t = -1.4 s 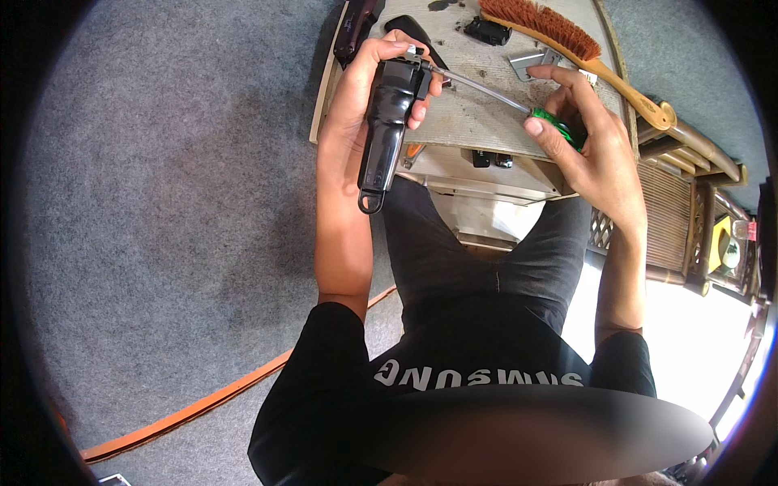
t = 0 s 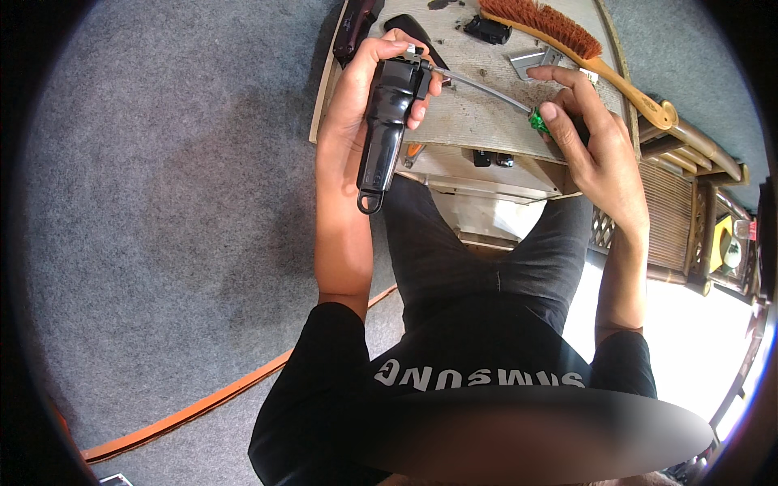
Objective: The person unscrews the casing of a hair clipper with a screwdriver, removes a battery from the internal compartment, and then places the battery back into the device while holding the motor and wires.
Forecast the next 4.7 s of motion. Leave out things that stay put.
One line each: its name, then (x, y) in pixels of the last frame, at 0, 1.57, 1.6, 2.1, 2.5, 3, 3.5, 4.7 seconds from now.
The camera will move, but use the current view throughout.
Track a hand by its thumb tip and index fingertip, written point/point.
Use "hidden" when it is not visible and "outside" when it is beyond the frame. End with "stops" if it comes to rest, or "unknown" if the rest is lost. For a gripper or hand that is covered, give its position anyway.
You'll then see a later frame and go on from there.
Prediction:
black hair clipper body: (389, 124) (388, 119) (389, 118) (417, 128) (414, 135) stops
green-handled screwdriver: (532, 114) (543, 95) (546, 89) (487, 59) (489, 57) (525, 32) (532, 47) (525, 48)
small black clipper lever: (424, 83) (423, 78) (424, 77) (454, 87) (459, 91) (489, 64) (491, 71) (488, 76)
small white blade guide: (413, 51) (411, 47) (412, 47) (434, 51) (436, 56) (437, 55) (438, 59) (438, 64)
left hand: (400, 42)/(425, 54) (397, 38)/(420, 51) (399, 37)/(421, 51) (417, 41)/(436, 52) (417, 49)/(438, 60) (421, 44)/(440, 55) (426, 56)/(459, 56) (431, 64)/(478, 60)
right hand: (532, 122)/(538, 76) (525, 118)/(541, 101) (525, 116)/(542, 102) (454, 80)/(465, 69) (458, 84)/(470, 75) (494, 50)/(505, 42) (495, 65)/(501, 56) (491, 66)/(501, 61)

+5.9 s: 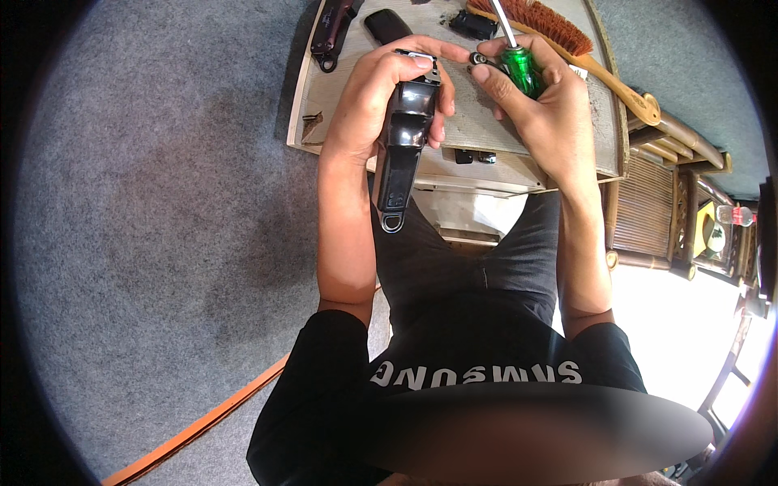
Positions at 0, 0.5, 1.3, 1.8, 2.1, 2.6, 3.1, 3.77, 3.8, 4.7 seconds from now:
green-handled screwdriver: (513, 47) (512, 48) (483, 52) (487, 49) (488, 52) (490, 52) (496, 64) (473, 73) (473, 73) (471, 100)
small metal retaining plate: hidden hidden (425, 68) (423, 65) (423, 67) (424, 68) (427, 74) (433, 85) (434, 85) (432, 95)
left hand: (421, 62)/(464, 65) (422, 60)/(465, 64) (413, 53)/(444, 54) (412, 51)/(444, 55) (410, 52)/(441, 54) (407, 52)/(438, 55) (418, 54)/(445, 55) (419, 42)/(451, 54) (419, 42)/(451, 54) (426, 46)/(442, 66)
right hand: (475, 72)/(484, 56) (477, 74)/(484, 59) (479, 75)/(494, 59) (473, 74)/(499, 64) (480, 78)/(500, 66) (483, 75)/(503, 65) (465, 91)/(477, 73) (444, 108)/(461, 83) (444, 108)/(461, 84) (449, 127)/(463, 93)

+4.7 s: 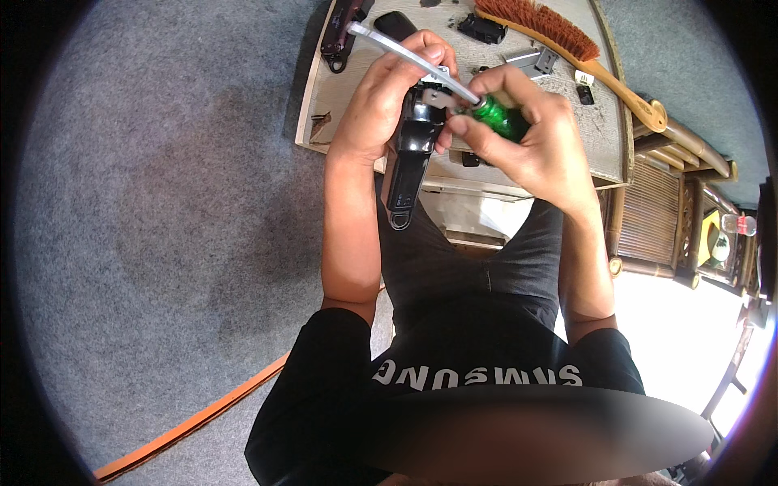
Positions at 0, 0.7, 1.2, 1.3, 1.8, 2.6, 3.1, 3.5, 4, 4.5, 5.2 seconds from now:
green-handled screwdriver: (478, 103) (491, 56) (492, 72) (480, 77) (483, 77) (524, 53) (486, 57) (498, 68) (490, 73) (523, 59) (501, 62)
small white blade guide: (438, 74) (431, 76) (445, 82) (446, 84) (448, 86) (490, 51) (465, 66) stops
right hand: (456, 130)/(470, 97) (473, 81)/(500, 71) (454, 95)/(463, 70) (452, 100)/(455, 73) (455, 97)/(454, 86) (487, 64)/(504, 61) (467, 77)/(492, 69) (461, 87)/(468, 75) (454, 94)/(461, 85) (485, 73)/(493, 73) (473, 77)/(482, 70)

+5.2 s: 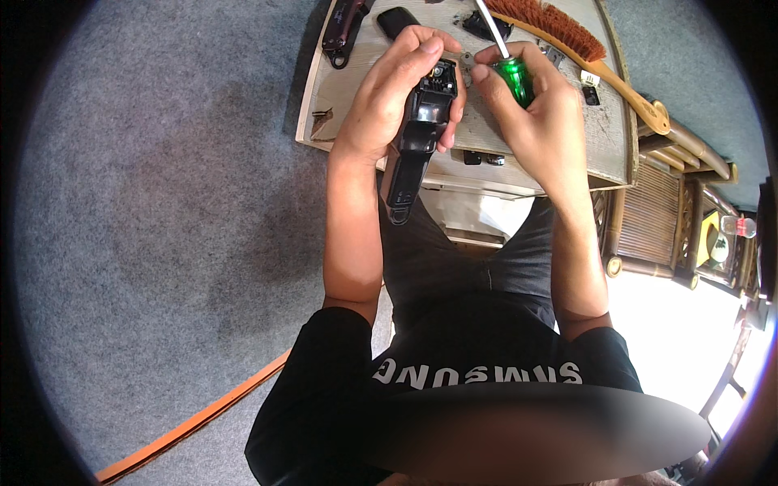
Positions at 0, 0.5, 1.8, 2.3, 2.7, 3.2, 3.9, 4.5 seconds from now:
black hair clipper body: (418, 139) (419, 135) (433, 55) (466, 37) (503, 43) (508, 38) (424, 37) (418, 59)
green-handled screwdriver: (507, 60) (490, 79) (481, 77) (529, 54) (561, 54) (568, 55) (525, 76) (512, 87)
left hand: (432, 39)/(458, 54) (420, 35)/(451, 51) outside outside outside/(442, 8) outside outside/(446, 3) (374, 24)/(440, 16)
right hand: (479, 75)/(487, 68) (466, 102)/(465, 82) (430, 141)/(476, 71) (503, 79)/(489, 43) (544, 50)/(515, 30) (547, 54)/(527, 26) (482, 88)/(483, 42) (483, 97)/(483, 70)

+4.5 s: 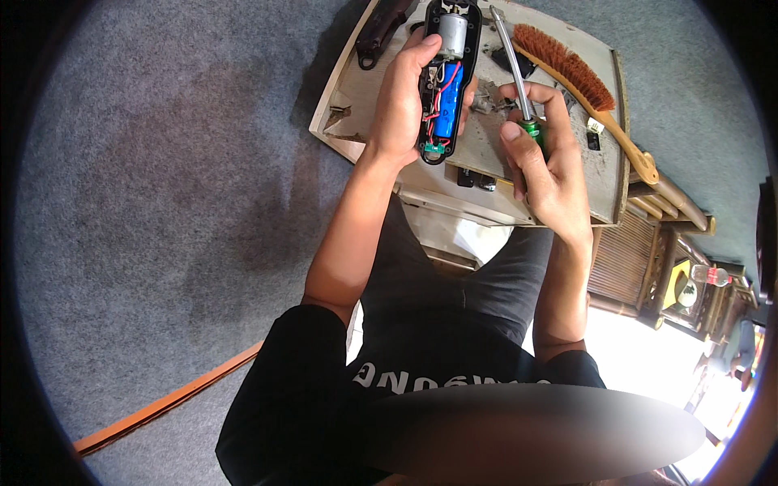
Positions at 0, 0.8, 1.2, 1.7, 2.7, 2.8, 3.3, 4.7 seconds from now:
black hair clipper body: (446, 78) (485, 111) (482, 110) (480, 109) (466, 94) (456, 86) (458, 85) (495, 111)
green-handled screwdriver: (529, 122) (558, 123) (550, 109) (556, 106) (560, 121) (554, 121) (520, 117) (555, 115)
left hand: (417, 34)/(474, 42) (490, 77)/(507, 78) (492, 76)/(507, 80) (488, 72)/(501, 81) (453, 49)/(483, 71) (433, 35)/(481, 68) (416, 32)/(466, 65) (502, 79)/(505, 71)
right hand: (502, 125)/(505, 101) (505, 114)/(527, 80) (509, 113)/(541, 88) (508, 107)/(547, 79) (512, 108)/(542, 83) (513, 108)/(536, 90) (494, 127)/(504, 109) (515, 116)/(518, 131)

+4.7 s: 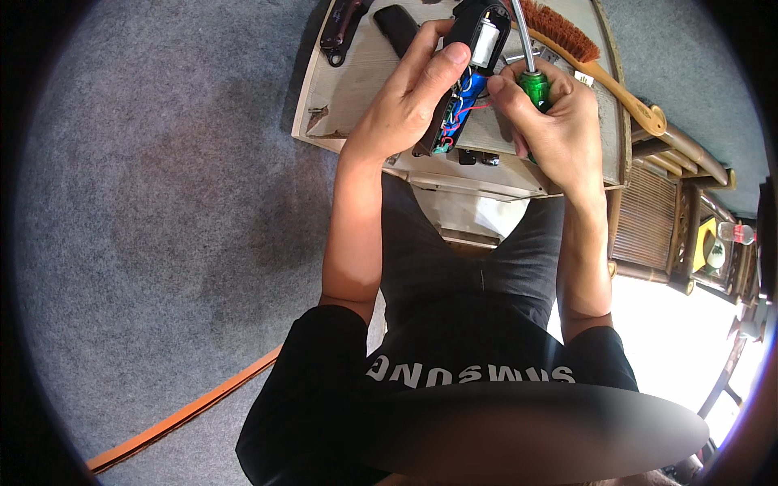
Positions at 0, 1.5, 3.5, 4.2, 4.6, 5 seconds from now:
black hair clipper body: (464, 81) (455, 91) (451, 88) (448, 87) (445, 85) (428, 68)
green-handled screwdriver: (531, 73) (514, 68) (615, 60) (583, 79) (556, 81) (543, 59)
left hand: (459, 46)/(471, 38) (441, 41)/(474, 51) (434, 33)/(464, 44) (428, 32)/(463, 41) (420, 27)/(456, 35) (387, 19)/(443, 46)
right hand: (486, 83)/(496, 98) (475, 89)/(484, 77) (609, 72)/(593, 40) (544, 90)/(562, 49) (526, 96)/(549, 52) (545, 61)/(518, 44)

